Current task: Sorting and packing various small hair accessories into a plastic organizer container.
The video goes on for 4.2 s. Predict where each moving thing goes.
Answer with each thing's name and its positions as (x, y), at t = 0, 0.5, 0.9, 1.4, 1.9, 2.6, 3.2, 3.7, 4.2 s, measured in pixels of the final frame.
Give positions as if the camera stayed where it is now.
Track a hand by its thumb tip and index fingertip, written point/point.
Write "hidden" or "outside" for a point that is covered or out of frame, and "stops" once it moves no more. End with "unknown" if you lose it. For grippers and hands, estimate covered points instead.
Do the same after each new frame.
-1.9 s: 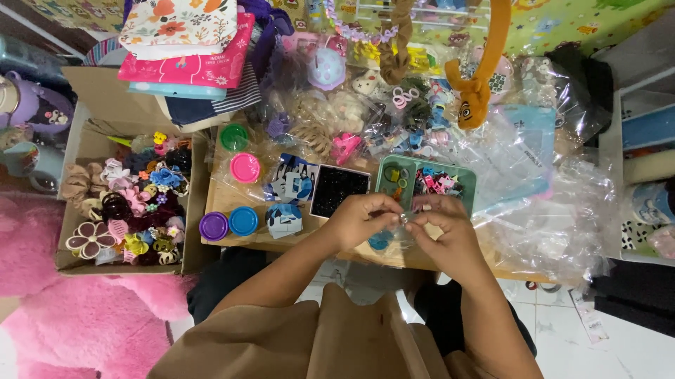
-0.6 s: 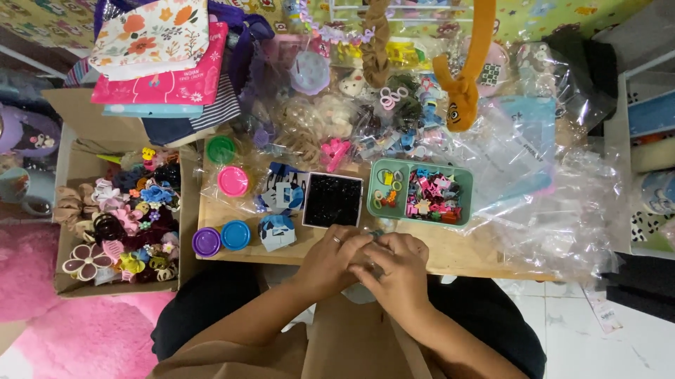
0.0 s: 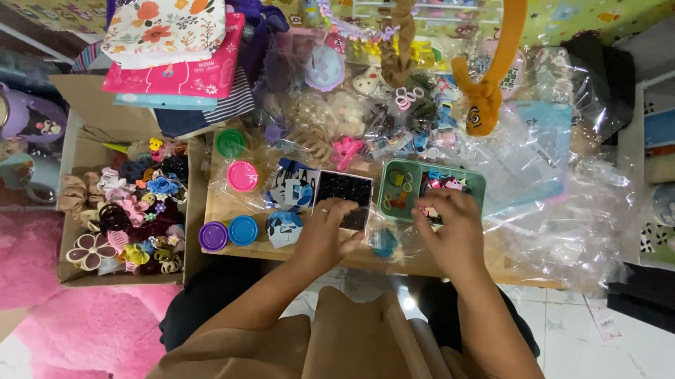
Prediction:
small clear plastic bag: (388, 226) (380, 204) (377, 197) (376, 194) (391, 198) (393, 203) (391, 203) (380, 181) (386, 182)
yellow hair tie: hidden hidden hidden hidden (425, 180) (399, 201) hidden hidden hidden
left hand: (363, 234)/(354, 204) (373, 215)/(359, 184) (370, 208)/(358, 177) (369, 207)/(355, 176) (383, 211)/(375, 178) (389, 210)/(388, 178) (392, 212)/(389, 178) (378, 196)/(360, 162) (381, 195)/(367, 160)
right hand: (418, 210)/(417, 203) (398, 205)/(398, 196) (403, 197)/(399, 195) (403, 197)/(403, 202) (424, 184)/(431, 176) (406, 202)/(407, 200) (403, 199)/(399, 192) (428, 181)/(433, 173) (412, 177)/(417, 175)

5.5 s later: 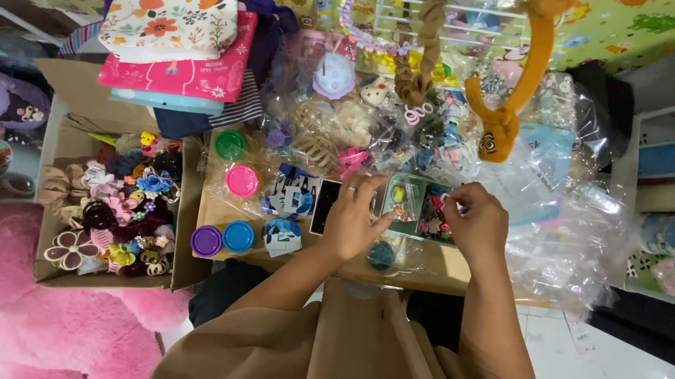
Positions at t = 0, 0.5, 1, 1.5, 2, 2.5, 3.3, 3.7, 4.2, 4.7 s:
small clear plastic bag: (395, 202) (406, 217) (401, 219) (407, 237) (383, 198) (385, 197) (399, 205) (412, 219) (419, 231) (419, 229)
pale pink hair tie: (444, 198) (426, 215) hidden hidden hidden hidden hidden hidden hidden hidden
yellow hair tie: hidden hidden hidden hidden hidden hidden (459, 212) (469, 230) (436, 231) hidden
left hand: (392, 215)/(384, 177) (398, 226)/(397, 188) (397, 232)/(400, 193) (407, 244)/(403, 204) (385, 211)/(366, 171) (384, 212)/(370, 172) (390, 216)/(384, 178) (402, 232)/(402, 192) (404, 242)/(417, 207) (411, 241)/(419, 204)
right hand: (447, 201)/(453, 197) (428, 220)/(432, 216) (412, 215)/(413, 214) (439, 207)/(447, 200) (414, 202)/(416, 200) (407, 196)/(416, 183) (465, 215)/(468, 214) (475, 232)/(479, 229) (447, 234)/(445, 237) (450, 231)/(445, 228)

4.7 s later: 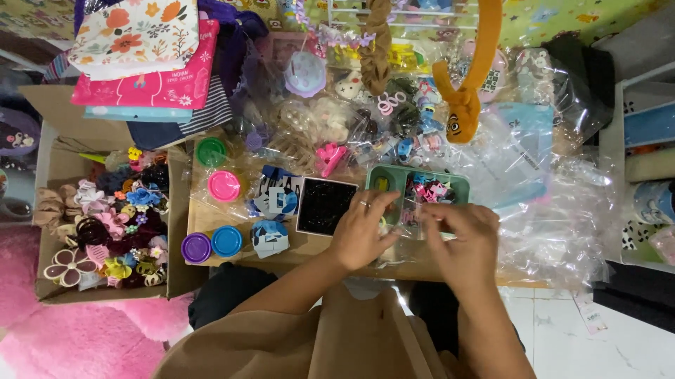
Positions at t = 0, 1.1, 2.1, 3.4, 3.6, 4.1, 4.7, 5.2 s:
small clear plastic bag: (401, 216) (381, 194) (387, 193) (385, 193) (386, 194) (389, 191) (384, 194) (381, 194)
left hand: (395, 229)/(398, 191) (379, 209)/(366, 169) (390, 207)/(375, 168) (383, 207)/(371, 167) (385, 207)/(372, 168) (388, 205)/(373, 167) (383, 207)/(370, 168) (383, 206)/(369, 165)
right hand: (427, 214)/(420, 211) (412, 202)/(416, 188) (414, 204)/(416, 192) (412, 197)/(414, 193) (422, 197)/(422, 191) (439, 198)/(440, 190) (418, 213)/(414, 204) (415, 208)/(417, 196)

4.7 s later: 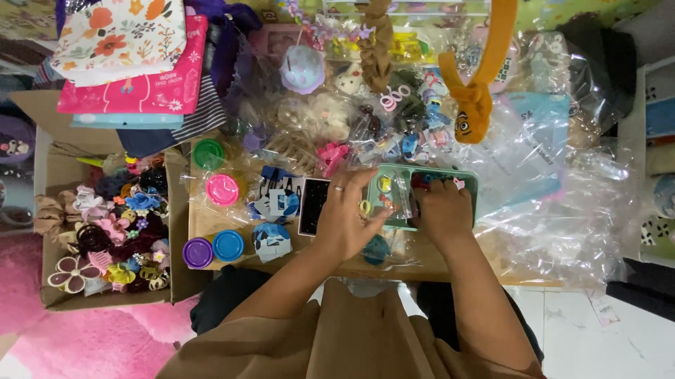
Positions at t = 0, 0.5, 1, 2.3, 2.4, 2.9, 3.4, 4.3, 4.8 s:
small clear plastic bag: (389, 199) (386, 199) (389, 200) (397, 204) stops
right hand: (425, 213)/(421, 203) (422, 209)/(423, 196) (434, 198)/(437, 184) (445, 203)/(436, 196) (447, 201)/(439, 195) (454, 196)/(450, 192) (449, 204)/(452, 191) (466, 206)/(454, 194) (455, 201)/(451, 190)

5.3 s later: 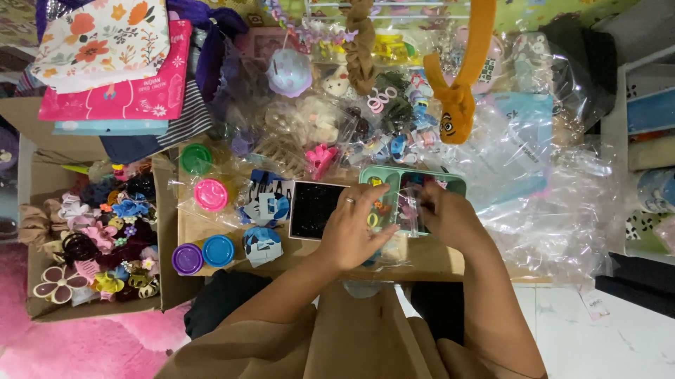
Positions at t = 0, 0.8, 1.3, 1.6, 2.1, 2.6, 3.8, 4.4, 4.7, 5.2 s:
small clear plastic bag: (395, 214) (396, 212) (392, 207) (393, 207) (395, 209) (411, 245) (410, 247) (404, 243) (393, 212) (397, 220)
small dark hair clip: (427, 205) (435, 201) (427, 212) (434, 208) (449, 200) (431, 197) (414, 199) (422, 199) (428, 208) (409, 211)
left hand: (392, 228)/(385, 190) (388, 225)/(384, 185) (385, 219)/(376, 181) (384, 220)/(377, 181) (386, 221)/(379, 181) (410, 253)/(415, 207) (408, 253)/(412, 207) (403, 247)/(405, 200) (389, 222)/(384, 181) (389, 220)/(394, 189)
right hand: (421, 215)/(420, 205) (443, 206)/(438, 190) (429, 215)/(429, 209) (430, 220)/(424, 213) (457, 198)/(456, 191) (432, 201)/(435, 190) (429, 200)/(425, 189) (424, 206)/(428, 195) (430, 214)/(433, 203) (417, 219)/(419, 211)

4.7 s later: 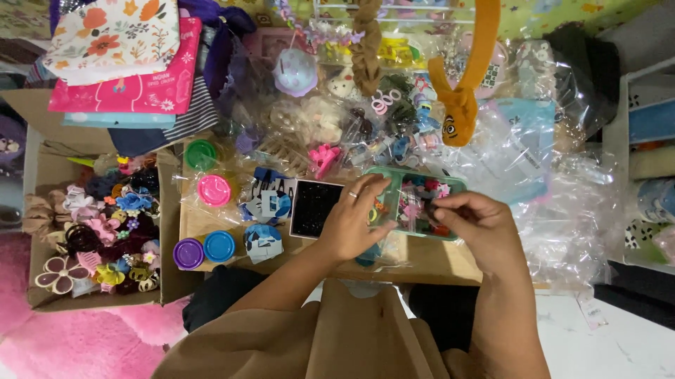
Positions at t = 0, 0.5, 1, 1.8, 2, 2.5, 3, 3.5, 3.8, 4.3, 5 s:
yellow hair tie: hidden hidden (379, 216) (388, 232) (384, 226) (385, 221) stops
small dark hair clip: (430, 208) (412, 211) (405, 202) (408, 205) (445, 191) (438, 191) hidden hidden hidden hidden hidden
left hand: (391, 221)/(388, 181) (391, 220)/(398, 188) (405, 232)/(393, 180) (383, 208)/(389, 207) (374, 201)/(382, 199) stops
right hand: (432, 214)/(436, 203) (419, 218)/(422, 211) (410, 207)/(416, 206) (416, 210)/(418, 205) (451, 198)/(455, 187) (442, 196)/(443, 191) (429, 221)/(436, 201) (425, 222)/(442, 198) (429, 217)/(442, 196) (440, 214)/(449, 199) (442, 209)/(443, 198)

